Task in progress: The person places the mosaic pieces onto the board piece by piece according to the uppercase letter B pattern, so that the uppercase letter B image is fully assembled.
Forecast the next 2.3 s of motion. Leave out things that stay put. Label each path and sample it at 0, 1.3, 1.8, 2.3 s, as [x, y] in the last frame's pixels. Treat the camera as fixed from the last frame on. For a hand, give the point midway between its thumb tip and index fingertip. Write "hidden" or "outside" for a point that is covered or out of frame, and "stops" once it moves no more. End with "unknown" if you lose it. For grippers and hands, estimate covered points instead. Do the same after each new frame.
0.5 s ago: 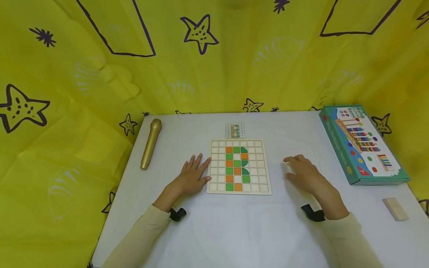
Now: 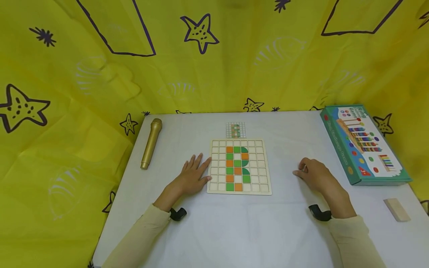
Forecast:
dark green quarter-circle mosaic piece: hidden [268, 179] [249, 187] [247, 186]
right hand: [301, 172] [271, 181] [251, 192] [250, 192]

